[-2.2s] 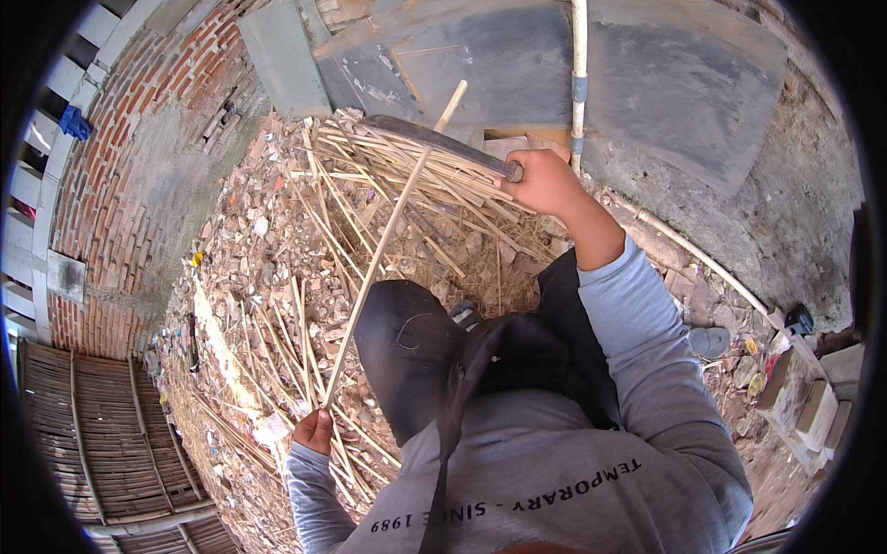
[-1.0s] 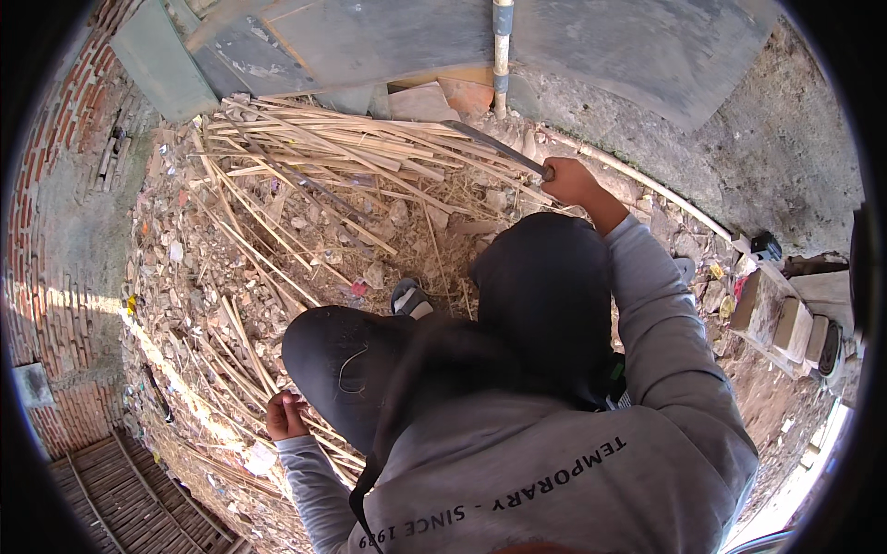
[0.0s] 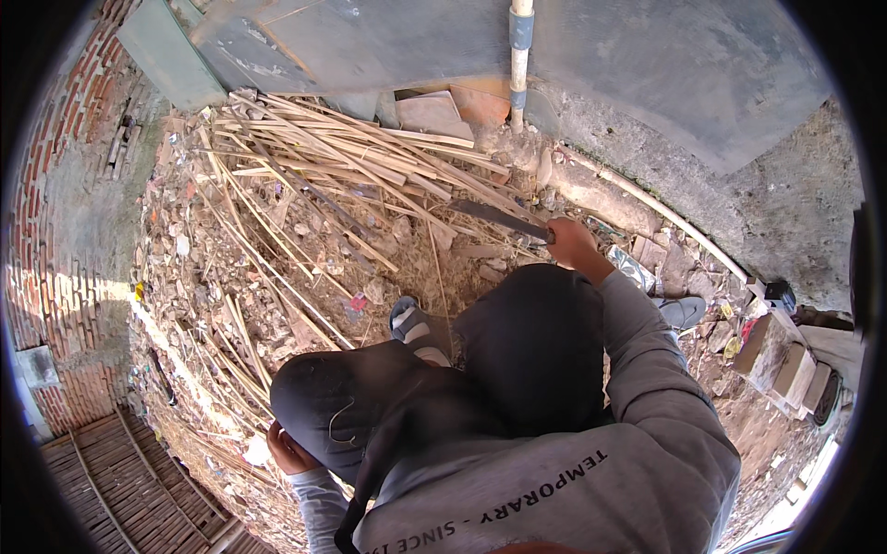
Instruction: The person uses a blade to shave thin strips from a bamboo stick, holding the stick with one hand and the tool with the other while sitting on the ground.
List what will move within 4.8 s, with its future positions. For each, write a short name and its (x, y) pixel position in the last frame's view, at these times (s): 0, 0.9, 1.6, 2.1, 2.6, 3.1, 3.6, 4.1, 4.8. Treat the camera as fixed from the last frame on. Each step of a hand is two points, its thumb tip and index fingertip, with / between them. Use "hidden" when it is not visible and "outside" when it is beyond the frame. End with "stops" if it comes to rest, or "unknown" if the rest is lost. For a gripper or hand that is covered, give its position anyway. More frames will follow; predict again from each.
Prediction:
machete: (502, 219) (604, 295) (598, 477) (603, 471) (617, 209) (297, 233) (283, 227) (278, 301) (267, 307)
thin bamboo strip: hidden (591, 260) (246, 454) (313, 480) (312, 466) (344, 341) (349, 303) (317, 266) (273, 259)
left hand: (282, 432)/(275, 421) (296, 410)/(276, 403) (315, 465)/(280, 460) (309, 489)/(281, 472) (314, 466)/(312, 459) (332, 444)/(335, 436) (335, 429)/(325, 429) (320, 418)/(316, 416) (300, 411)/(304, 405)
right hand: (552, 241)/(549, 233) (681, 353)/(683, 332) (649, 495)/(644, 486) (638, 495)/(629, 483) (675, 314)/(712, 304) (378, 278)/(385, 247) (371, 281)/(373, 246) (363, 309)/(349, 282) (353, 314)/(342, 287)

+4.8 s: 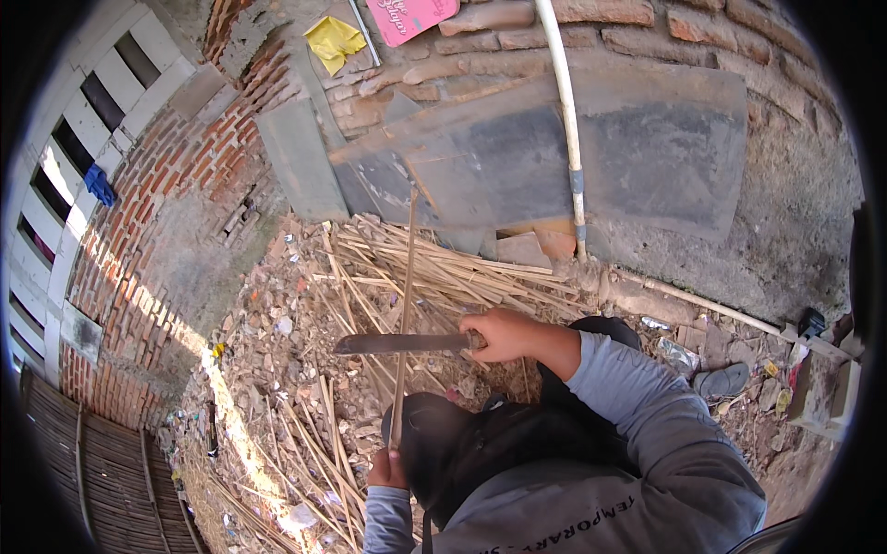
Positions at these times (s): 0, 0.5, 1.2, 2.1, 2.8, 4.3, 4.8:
machete: (407, 342) (405, 365) (409, 396) (405, 328) (414, 286) (406, 327) (400, 339)
thin bamboo strip: (405, 327) (413, 328) (432, 345) (423, 287) (444, 309) (427, 298) (426, 298)
left hand: (391, 452)/(392, 454) (399, 453)/(398, 455) (406, 453)/(401, 455) (399, 402)/(407, 415) (404, 421)/(413, 435) (402, 418)/(404, 435) (406, 417)/(406, 433)
right hand: (473, 355)/(467, 338) (468, 363)/(465, 348) (473, 379)/(470, 370) (475, 334)/(473, 318) (482, 318)/(474, 301) (478, 334)/(471, 320) (477, 339)/(470, 325)

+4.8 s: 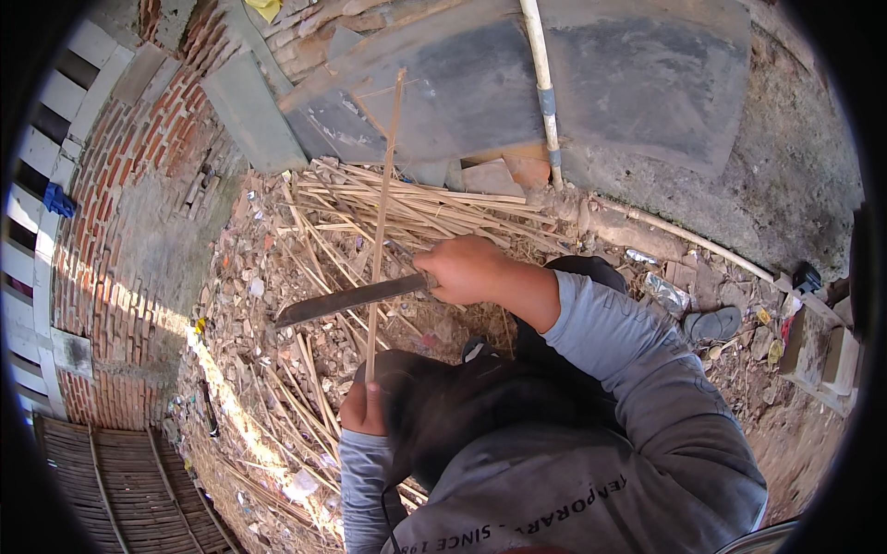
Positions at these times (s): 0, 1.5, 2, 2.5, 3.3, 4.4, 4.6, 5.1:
machete: (355, 296) (367, 223) (372, 200) (372, 214) (375, 228) (360, 302) (356, 309) (355, 258)
thin bamboo strip: (378, 247) (381, 257) (380, 261) (383, 259) (377, 244) (388, 247) (397, 235) (384, 256)
left hand: (372, 383)/(376, 398) (364, 396)/(368, 414) (354, 414)/(358, 427) (358, 422)/(358, 432) (356, 382)/(366, 390) (357, 371)/(367, 383) (355, 371)/(362, 384) (349, 396)/(353, 402)
right hand: (440, 287)/(432, 271) (446, 254)/(437, 235) (450, 237)/(443, 219) (452, 240)/(444, 219) (457, 251)/(448, 237) (436, 295)/(435, 279) (441, 291)/(432, 276) (443, 263)/(437, 246)

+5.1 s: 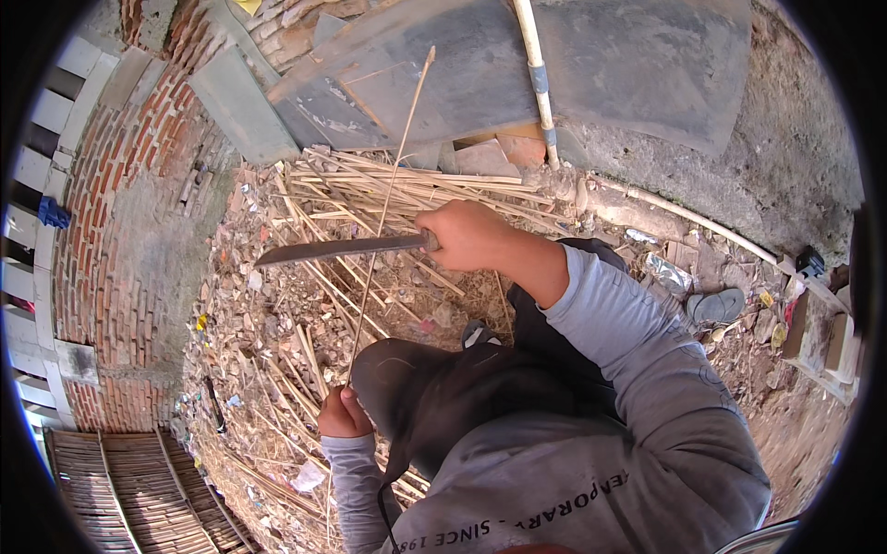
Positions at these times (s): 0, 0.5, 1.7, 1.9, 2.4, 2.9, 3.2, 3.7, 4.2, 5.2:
machete: (346, 247) (358, 206) (348, 288) (352, 241) (348, 260) (352, 271) (355, 268) (353, 251) (356, 279) (357, 295)
thin bamboo strip: (377, 242) (373, 244) (365, 252) (352, 253) (361, 248) (377, 253) (376, 254) (368, 266) (379, 262) (376, 252)
left hand: (346, 388)/(352, 392) (337, 402)/(343, 408) (332, 406)/(336, 409) (324, 413)/(328, 413) (326, 412)/(328, 410) (327, 412)/(328, 411) (329, 415)/(330, 414) (325, 427)/(328, 426) (336, 415)/(342, 418) (344, 406)/(351, 414)
right hand: (437, 248)/(430, 231) (443, 238)/(437, 219) (436, 255)/(428, 240) (434, 243)/(430, 227) (436, 253)/(427, 237) (435, 260)/(427, 241) (440, 253)/(430, 236) (438, 241)/(437, 221) (437, 266)/(433, 247) (440, 267)/(429, 252)

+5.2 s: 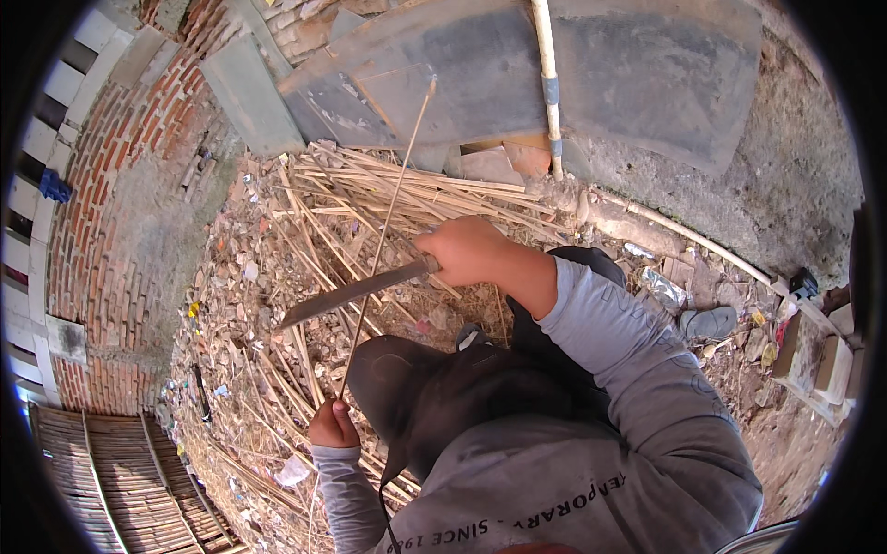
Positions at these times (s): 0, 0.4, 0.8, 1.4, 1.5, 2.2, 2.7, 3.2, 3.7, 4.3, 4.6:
machete: (358, 289) (358, 307) (353, 271) (346, 230) (340, 235) (342, 235) (342, 255) (352, 264) (350, 284) (364, 207) (359, 227)
thin bamboo strip: (378, 249) (403, 259) (377, 251) (391, 251) (394, 252) (403, 249) (380, 251) (386, 247) (384, 240) (379, 245) (376, 248)
left hand: (337, 401)/(343, 409) (341, 401)/(347, 407) (334, 401)/(341, 410) (341, 397)/(347, 397) (343, 399)/(347, 398) (378, 391)/(363, 389) (366, 383)/(360, 385) (358, 382)/(359, 394) (359, 376)/(362, 390) (354, 380)/(357, 391) (350, 385)/(353, 393)
right hand: (442, 267)/(432, 251) (442, 279)/(428, 263) (442, 268)/(430, 251) (418, 273)/(416, 255) (416, 279)/(413, 263) (413, 285)/(402, 266) (419, 277)/(417, 258) (438, 266)/(427, 252) (436, 272)/(427, 257) (447, 237)/(436, 219) (448, 238)/(433, 219)

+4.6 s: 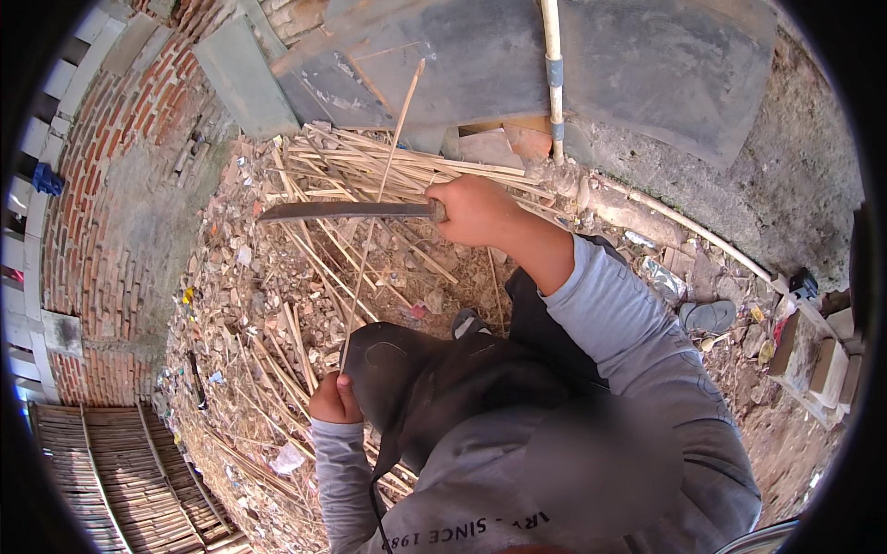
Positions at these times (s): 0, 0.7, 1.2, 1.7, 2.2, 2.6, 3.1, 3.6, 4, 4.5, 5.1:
machete: (352, 211) (345, 242) (358, 201) (351, 200) (342, 251) (349, 250) (372, 175) (398, 126) (362, 226) (339, 180) (357, 168)
thin bamboo strip: (370, 233) (373, 237) (363, 250) (361, 248) (360, 246) (365, 248) (364, 248) (360, 261) (361, 264) (375, 253) (406, 243)
left hand: (343, 375)/(346, 382) (336, 382)/(339, 392) (326, 396)/(329, 401) (331, 395)/(335, 401) (318, 395)/(321, 399) (324, 399)/(327, 404) (321, 400)/(323, 403) (315, 412)/(318, 416) (321, 419)/(323, 422) (348, 392)/(354, 400) (368, 413)/(351, 402)
right hand: (446, 223)/(430, 202) (445, 232)/(440, 215) (449, 226)/(436, 209) (443, 224)/(433, 205) (437, 231)/(430, 213) (443, 226)/(437, 207) (458, 195)/(457, 178) (470, 182)/(467, 165) (457, 211)/(450, 194) (402, 259)/(398, 243) (414, 244)/(404, 222)

